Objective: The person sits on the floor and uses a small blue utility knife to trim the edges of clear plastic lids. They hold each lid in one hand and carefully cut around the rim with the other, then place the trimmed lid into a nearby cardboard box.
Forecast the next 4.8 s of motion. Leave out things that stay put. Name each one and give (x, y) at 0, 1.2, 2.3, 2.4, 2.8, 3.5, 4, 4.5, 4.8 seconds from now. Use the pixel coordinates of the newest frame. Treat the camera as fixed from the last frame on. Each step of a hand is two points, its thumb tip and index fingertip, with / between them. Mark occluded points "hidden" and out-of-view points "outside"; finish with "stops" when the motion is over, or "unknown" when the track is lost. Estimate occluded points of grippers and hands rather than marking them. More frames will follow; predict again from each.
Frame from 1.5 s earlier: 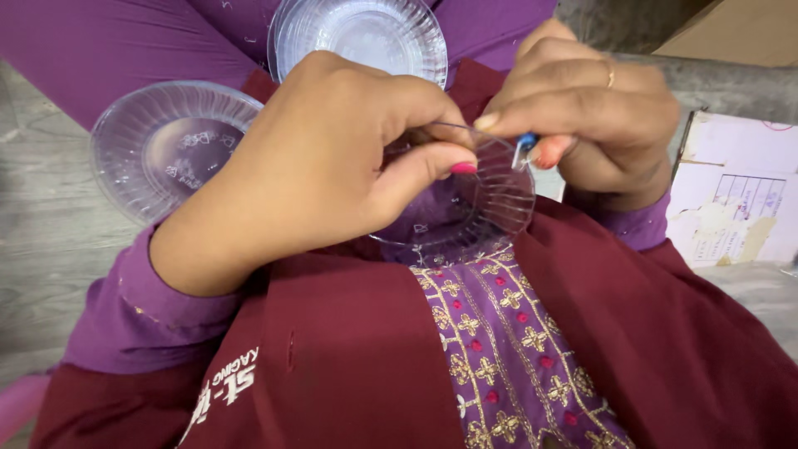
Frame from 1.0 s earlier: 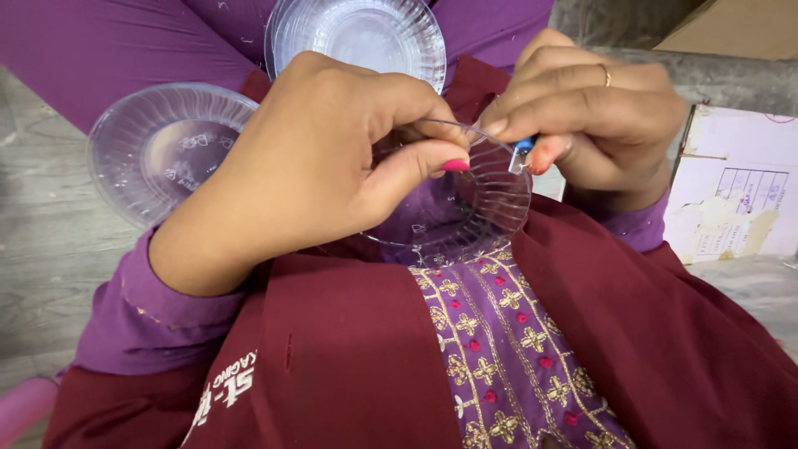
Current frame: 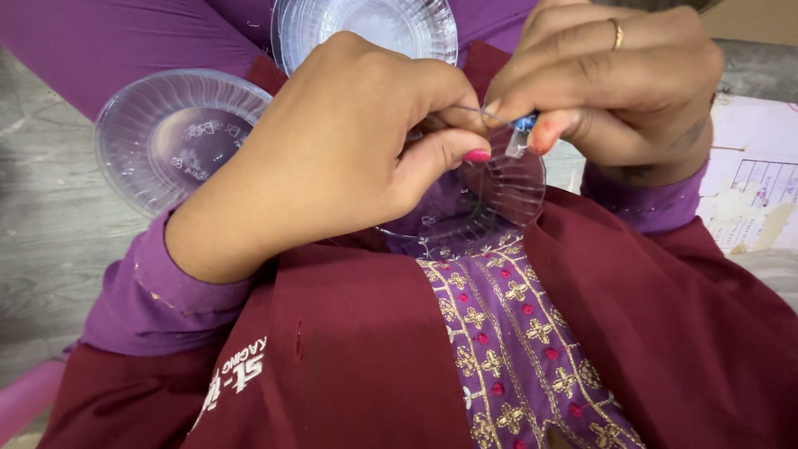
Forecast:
small blue utility knife: (526, 122) (546, 123) (531, 139) (524, 132) (551, 91) (530, 106) (519, 82) (472, 140) (475, 145)
clear ribbed plastic lid: (454, 182) (441, 181) (445, 185) (445, 184) (444, 169) (380, 80) (378, 95) (370, 159) (369, 141)
left hand: (477, 152)/(465, 129) (469, 164)/(436, 140) (473, 168)/(443, 142) (477, 168)/(448, 137) (474, 151)/(448, 122) (317, 24)/(313, 11) (322, 40)/(317, 3) (398, 107)/(369, 83) (361, 52)/(336, 70)
right hand: (529, 146)/(509, 105) (536, 149)/(517, 105) (534, 155)/(521, 111) (525, 147)/(510, 110) (497, 138)/(502, 97) (483, 78)/(487, 51) (529, 102)/(480, 30) (471, 174)/(430, 103) (470, 172)/(430, 108)

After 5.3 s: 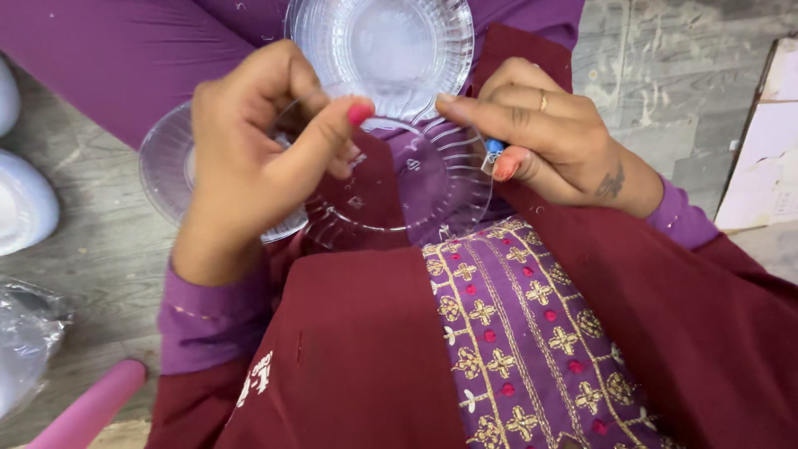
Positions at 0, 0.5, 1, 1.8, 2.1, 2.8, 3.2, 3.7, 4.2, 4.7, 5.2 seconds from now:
small blue utility knife: (495, 147) (499, 154) (515, 150) (529, 167) (527, 162) (532, 159) (535, 147) (535, 152) (533, 144) (526, 133) (512, 130)
clear ribbed plastic lid: (384, 175) (396, 182) (416, 192) (421, 189) (420, 188) (429, 189) (441, 197) stops
left hand: (369, 100)/(323, 119) (391, 143)/(387, 135) (415, 162)/(405, 148) (424, 164)/(409, 148) (428, 161)/(411, 145) (437, 164)/(420, 147) (464, 180)/(448, 151) (452, 175)/(432, 150) (457, 179)/(442, 151) (457, 174)/(431, 149) (461, 174)/(430, 151)
right hand: (497, 179)/(454, 103) (508, 184)/(455, 116) (526, 187)/(466, 114) (536, 204)/(476, 137) (537, 203)/(474, 128) (553, 198)/(478, 124) (559, 180)/(482, 116) (544, 188)/(480, 123) (546, 177)/(476, 111) (538, 151)/(467, 99) (525, 151)/(463, 96)

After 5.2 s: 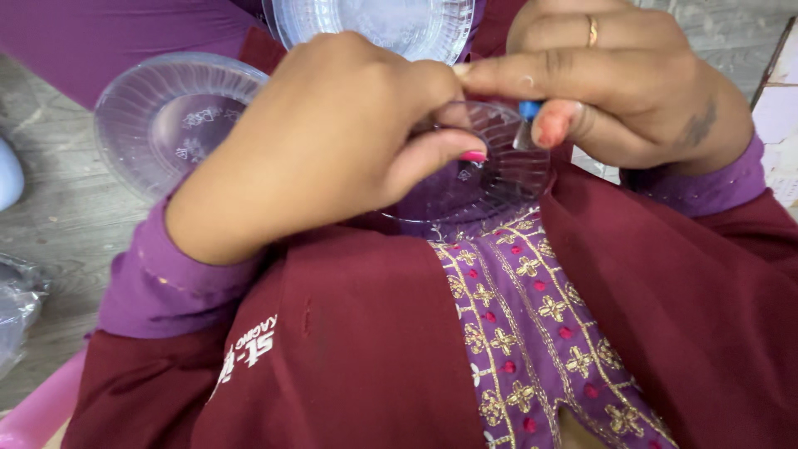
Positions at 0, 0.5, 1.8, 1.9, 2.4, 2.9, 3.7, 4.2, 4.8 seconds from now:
small blue utility knife: (530, 110) (565, 58) (564, 11) outside (530, 41) outside (465, 24) (512, 57) (483, 69)
clear ribbed plastic lid: (451, 170) (398, 105) (383, 14) outside (370, 64) (394, 112) (414, 98) (383, 102) (390, 101)
left hand: (475, 152)/(444, 126) (364, 54)/(352, 17) (257, 29)/outside (271, 36)/outside (236, 14)/outside (385, 36)/(361, 31) (436, 33)/(404, 27) (373, 5)/(353, 15) (397, 8)/(371, 24)
right hand: (542, 132)/(481, 71) (507, 72)/(501, 10) outside outside (485, 82)/outside outside (472, 39)/(461, 13) (504, 71)/(502, 54) (482, 64)/(487, 57)

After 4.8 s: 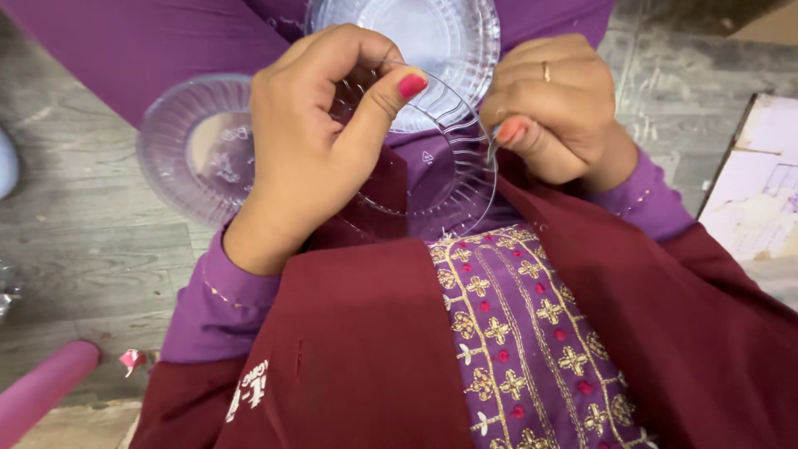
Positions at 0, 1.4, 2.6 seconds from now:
small blue utility knife: (496, 133) (503, 154) (488, 187)
clear ribbed plastic lid: (404, 156) (417, 173) (395, 152)
left hand: (421, 71)/(393, 83) (423, 106)/(406, 107) (369, 59)/(359, 75)
right hand: (498, 131)/(499, 121) (523, 156)/(497, 146) (494, 210)/(486, 164)

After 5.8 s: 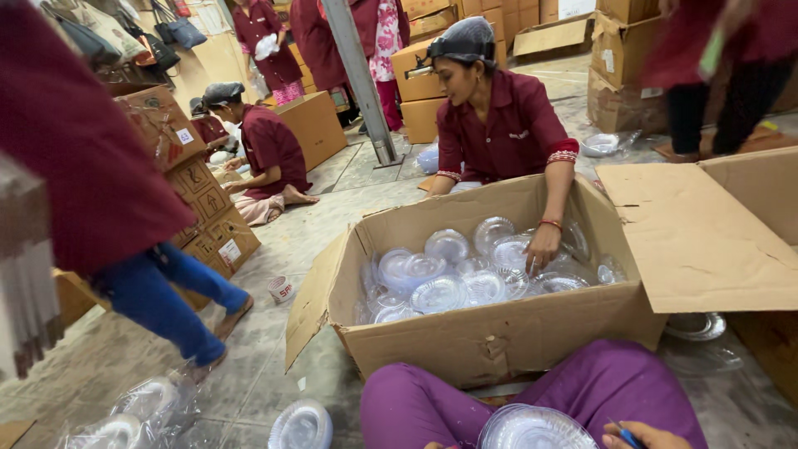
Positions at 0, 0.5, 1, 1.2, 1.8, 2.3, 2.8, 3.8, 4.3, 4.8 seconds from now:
small blue utility knife: (630, 438) (638, 433) (653, 440) outside outside outside outside outside outside outside
clear ribbed plastic lid: hidden hidden hidden hidden outside (527, 445) outside outside outside outside
clear ribbed plastic lid: (539, 437) (539, 437) (539, 437) outside outside (521, 431) outside outside outside (562, 438)
right hand: (584, 426)/(592, 415) (597, 418)/(600, 416) (624, 432)/(632, 444) outside/(597, 438) outside outside/(597, 442) (638, 427)/(617, 397) outside outside/(656, 447) outside/(635, 425)

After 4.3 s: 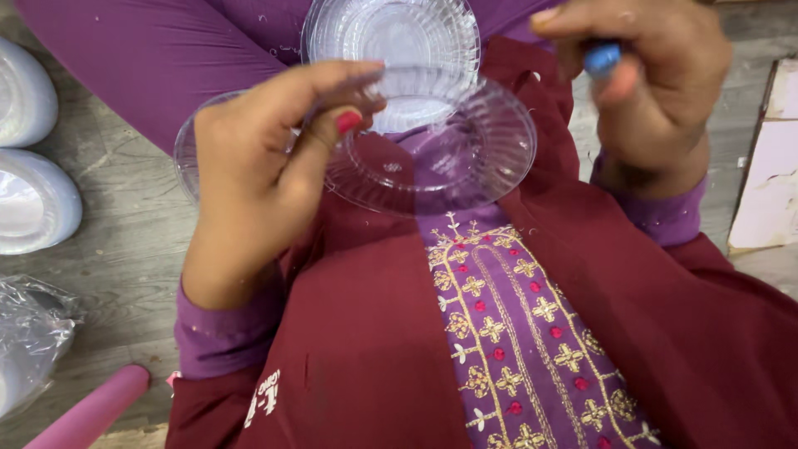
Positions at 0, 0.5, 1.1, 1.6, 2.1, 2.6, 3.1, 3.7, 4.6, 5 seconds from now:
small blue utility knife: (602, 59) (605, 50) (593, 33) (615, 34) (670, 6) outside (507, 39) (476, 83) (483, 51) (481, 84)
clear ribbed plastic lid: (424, 140) (433, 46) (420, 58) (420, 46) (320, 7) (188, 26) (397, 174) (437, 179) (435, 168) (441, 176)
clear ribbed plastic lid: (425, 138) (437, 39) (446, 57) (456, 27) outside outside (394, 54) stops
left hand: (356, 99)/(369, 60) (349, 108)/(353, 49) (266, 53)/(322, 24) (313, 65)/outside (239, 32)/outside outside (382, 129)/(387, 105) (476, 147)/(451, 136) (445, 94)/(442, 101) (459, 107)/(457, 110)
right hand: (561, 44)/(555, 16) (530, 24)/outside outside outside outside outside (524, 48)/(491, 29) (468, 78)/(473, 64) (486, 25)/(479, 53) (467, 47)/(476, 69)

